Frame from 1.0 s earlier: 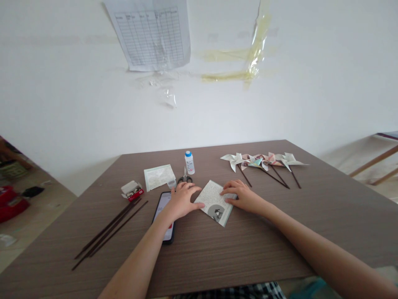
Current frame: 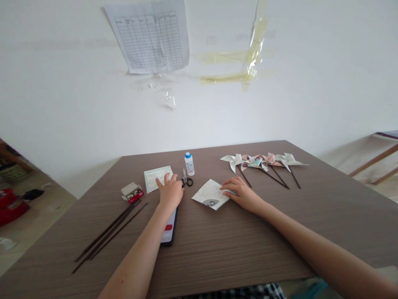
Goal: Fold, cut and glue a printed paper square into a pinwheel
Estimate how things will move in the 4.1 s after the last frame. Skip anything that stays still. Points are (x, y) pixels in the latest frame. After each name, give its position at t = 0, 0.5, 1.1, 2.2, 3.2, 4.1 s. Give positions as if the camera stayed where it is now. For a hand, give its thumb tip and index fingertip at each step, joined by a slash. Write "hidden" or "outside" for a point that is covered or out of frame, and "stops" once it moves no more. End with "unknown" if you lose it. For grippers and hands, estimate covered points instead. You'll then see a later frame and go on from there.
black-handled scissors: (185, 179) (185, 177) (192, 181) (217, 193) (231, 194) (232, 191)
left hand: (181, 188)/(184, 189) (181, 183)/(185, 187) (187, 186)/(189, 189) (205, 204)/(207, 197) (202, 200)/(203, 198) (201, 201)/(201, 195)
right hand: (222, 193)/(218, 191) (223, 191)/(219, 192) (224, 190)/(220, 191) (224, 191)/(226, 195) (236, 199)/(232, 191) (236, 192)/(233, 190)

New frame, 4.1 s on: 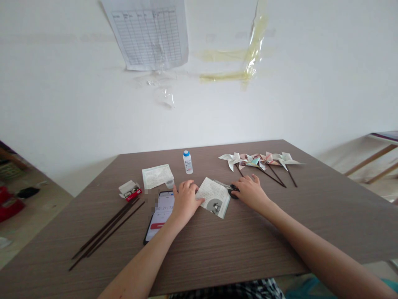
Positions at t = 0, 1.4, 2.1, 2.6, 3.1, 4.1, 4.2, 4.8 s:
printed paper square: (214, 198) (213, 191) (215, 182) (215, 175) (206, 170) (193, 164) (194, 165) (197, 167)
black-handled scissors: (229, 189) (237, 179) (238, 176) (239, 173) (238, 175) (218, 204) stops
left hand: (200, 199)/(200, 193) (193, 187)/(197, 190) (192, 188)/(192, 186) (207, 192)/(207, 190) (202, 187)/(203, 189) (201, 178)/(198, 184) (202, 178)/(198, 184) (204, 181)/(201, 184)
right hand: (233, 191)/(231, 188) (234, 181)/(230, 174) (236, 180)/(232, 172) (232, 178)/(233, 169) (230, 176)/(232, 173) (211, 209)/(213, 211) stops

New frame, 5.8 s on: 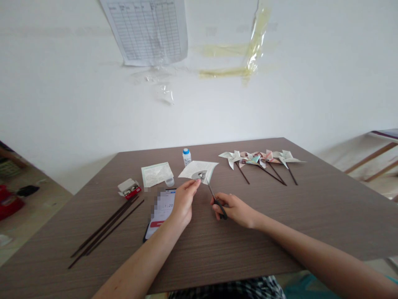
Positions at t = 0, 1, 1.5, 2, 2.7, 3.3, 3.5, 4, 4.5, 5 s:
left hand: (204, 179)/(201, 183) (202, 177)/(192, 181) (202, 176)/(194, 177) (202, 178)/(194, 176) (202, 177)/(193, 173) (204, 178)/(196, 175) (204, 178)/(195, 175) (204, 179)/(198, 174) stops

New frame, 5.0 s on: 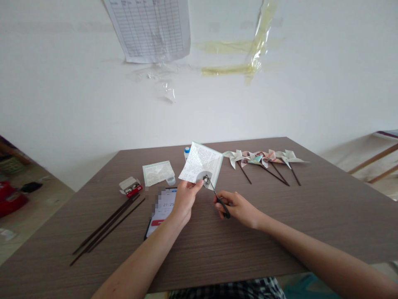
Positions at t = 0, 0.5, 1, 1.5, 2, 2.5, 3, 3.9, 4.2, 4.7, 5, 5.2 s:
printed paper square: (202, 165) (203, 166) (204, 166) (204, 166) (204, 166) (200, 167) (212, 178) (216, 168) (215, 167) (215, 178) (214, 176) (215, 172)
black-handled scissors: (218, 199) (218, 199) (218, 199) (219, 199) (218, 199) (231, 190) (237, 174) (239, 175) (238, 176) (235, 178) (230, 183) (231, 180)
left hand: (206, 179)/(201, 175) (208, 179)/(202, 173) (209, 179)/(203, 172) (208, 180)/(203, 172) (208, 179)/(202, 172) (204, 179)/(197, 172) (210, 191)/(209, 185) (208, 181)/(205, 183) (209, 182)/(207, 181) (208, 187)/(207, 187) (206, 180)/(204, 182) (213, 183)/(210, 185)
right hand: (212, 210)/(215, 208) (212, 208)/(214, 206) (211, 208)/(214, 206) (212, 208)/(216, 206) (213, 210)/(214, 207) (224, 191)/(223, 188) (235, 177)/(231, 170) (230, 178)/(235, 173) (229, 178)/(235, 173) (229, 183)/(231, 178) (225, 190)/(226, 184) (225, 188)/(227, 182)

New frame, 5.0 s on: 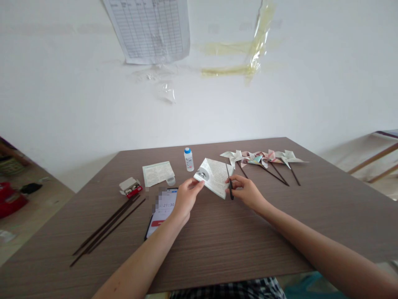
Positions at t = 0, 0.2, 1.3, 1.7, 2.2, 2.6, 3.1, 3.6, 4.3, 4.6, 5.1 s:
printed paper square: (215, 176) (215, 173) (201, 164) (199, 164) (197, 163) (193, 164) (197, 164) stops
black-handled scissors: (230, 184) (231, 180) (226, 188) (221, 196) (220, 198) (218, 202) (216, 206) stops
right hand: (225, 190)/(226, 184) (225, 188)/(227, 182) (219, 193)/(219, 186) (214, 200)/(212, 196) (212, 200)/(211, 200) (211, 208)/(215, 204) (210, 217)/(214, 207) stops

